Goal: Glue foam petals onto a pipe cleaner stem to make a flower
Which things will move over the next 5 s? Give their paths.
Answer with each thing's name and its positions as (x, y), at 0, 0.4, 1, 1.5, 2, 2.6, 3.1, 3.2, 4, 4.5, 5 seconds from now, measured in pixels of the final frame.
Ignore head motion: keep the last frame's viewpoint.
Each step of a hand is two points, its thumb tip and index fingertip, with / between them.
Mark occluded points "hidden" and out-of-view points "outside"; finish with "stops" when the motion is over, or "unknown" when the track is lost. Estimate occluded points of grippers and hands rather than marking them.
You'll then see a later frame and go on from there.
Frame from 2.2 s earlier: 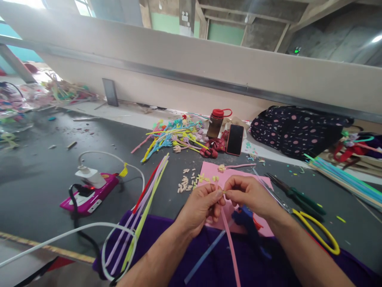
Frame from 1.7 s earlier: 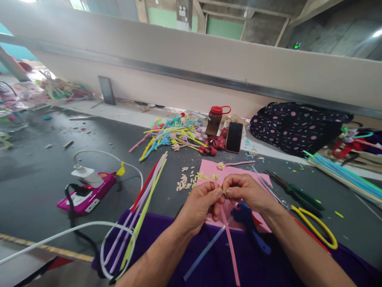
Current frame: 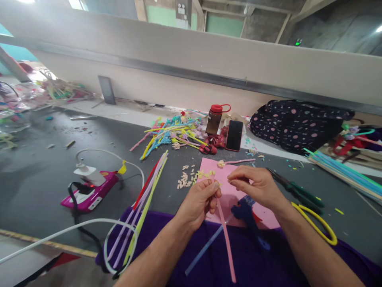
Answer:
pink pipe cleaner stem with foam flower: (225, 230) (225, 229) (226, 232) (225, 234) (226, 231) (208, 230) (207, 231) (207, 232) (208, 236) stops
left hand: (220, 182)/(219, 195) (221, 183)/(220, 196) (222, 184)/(220, 197) (220, 184)/(220, 198) (217, 181)/(217, 193) (224, 190)/(224, 200) (223, 192)/(227, 201) (223, 192)/(228, 202) (224, 195)/(228, 204) stops
right hand: (233, 182)/(229, 182) (228, 188)/(223, 189) (231, 191)/(225, 194) (227, 188)/(221, 192) (227, 186)/(221, 184) (240, 179)/(236, 181) (238, 185)/(235, 188) (237, 186)/(234, 188) (234, 189)/(231, 193) stops

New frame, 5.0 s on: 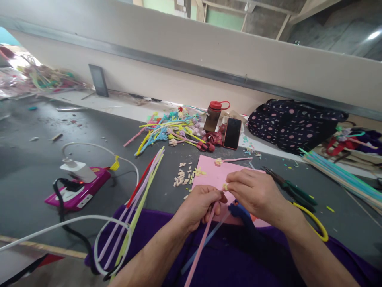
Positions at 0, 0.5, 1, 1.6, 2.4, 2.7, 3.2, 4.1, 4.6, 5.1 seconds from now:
pink pipe cleaner stem with foam flower: (204, 237) (203, 238) (203, 238) (202, 231) (212, 216) (214, 217) (213, 217) (209, 208) (214, 217) (223, 217)
left hand: (223, 195)/(227, 203) (223, 194)/(226, 204) (223, 192)/(226, 202) (221, 188)/(226, 199) (219, 184)/(223, 194) (222, 187)/(221, 200) (222, 187)/(221, 199) (210, 178)/(217, 183) (217, 184)/(222, 182) (204, 186)/(208, 165)
right hand: (232, 190)/(228, 193) (230, 191)/(229, 195) (233, 191)/(228, 190) (240, 179)/(233, 176) (230, 188)/(233, 174) (229, 191)/(234, 178) (230, 191)/(234, 179) (223, 190)/(222, 196) (210, 199)/(212, 211) (212, 199)/(213, 209)

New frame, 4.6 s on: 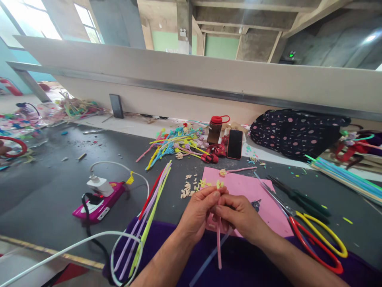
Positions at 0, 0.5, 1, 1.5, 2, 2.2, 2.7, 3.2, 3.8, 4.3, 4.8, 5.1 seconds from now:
pink pipe cleaner stem with foam flower: (218, 226) (227, 227) (227, 231) (227, 231) (228, 231) (227, 231) (228, 220) (216, 216) (192, 215) (190, 210) (189, 207) (186, 203)
left hand: (220, 194)/(225, 192) (208, 196)/(211, 176) (212, 202)/(211, 181) (213, 201)/(211, 183) (212, 201)/(211, 183) (212, 201)/(212, 182) (220, 197)/(219, 194) (215, 192)/(214, 193) (197, 182)/(196, 184) (195, 179)/(196, 181) (196, 179)/(197, 182) (191, 177)/(192, 179)
right hand: (214, 208)/(217, 220) (217, 208)/(218, 219) (216, 213)/(218, 225) (215, 215)/(216, 225) (216, 215)/(216, 225) (216, 214)/(217, 225) (218, 200)/(223, 214) (217, 203)/(216, 212) (224, 198)/(221, 201) (211, 186)/(207, 188) (207, 187)/(204, 188) (208, 185)/(207, 185)

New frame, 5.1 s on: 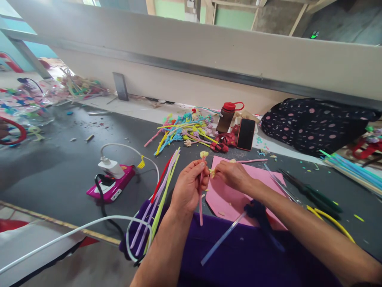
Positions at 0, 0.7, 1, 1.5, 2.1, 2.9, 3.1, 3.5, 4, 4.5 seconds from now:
pink pipe cleaner stem with foam flower: (200, 190) (206, 194) (220, 202) (231, 195) (231, 197) (231, 200) (230, 200) (229, 199) (227, 200) (227, 202)
small pale yellow foam petal: (213, 171) (224, 174) (231, 176) (244, 179) (241, 176) stops
left hand: (205, 164)/(205, 166) (215, 168)/(215, 173) (232, 177)/(232, 185) (244, 173)/(240, 177) (243, 174)/(239, 177) (242, 171)/(241, 178) (241, 171)/(242, 182) (240, 171)/(240, 181) stops
right hand: (218, 173)/(216, 174) (231, 180)/(228, 183) (245, 185)/(245, 190) (247, 180)/(249, 188) (245, 178)/(244, 184) stops

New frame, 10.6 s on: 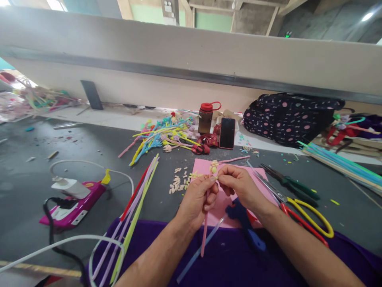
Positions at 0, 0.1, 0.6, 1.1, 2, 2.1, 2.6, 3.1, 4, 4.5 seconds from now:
blue hot glue gun: (239, 213) (239, 213) (239, 211) (242, 212) (257, 200) (263, 203) (259, 206) (259, 203) (256, 201) (254, 201)
right hand: (220, 179)/(223, 183) (222, 178)/(225, 182) (241, 206)/(250, 212) (244, 221)/(254, 222) (266, 209)/(242, 204) (270, 215)/(244, 209) (263, 222)/(248, 225) (260, 220)/(247, 226) (256, 221)/(253, 238) (255, 220)/(252, 235)

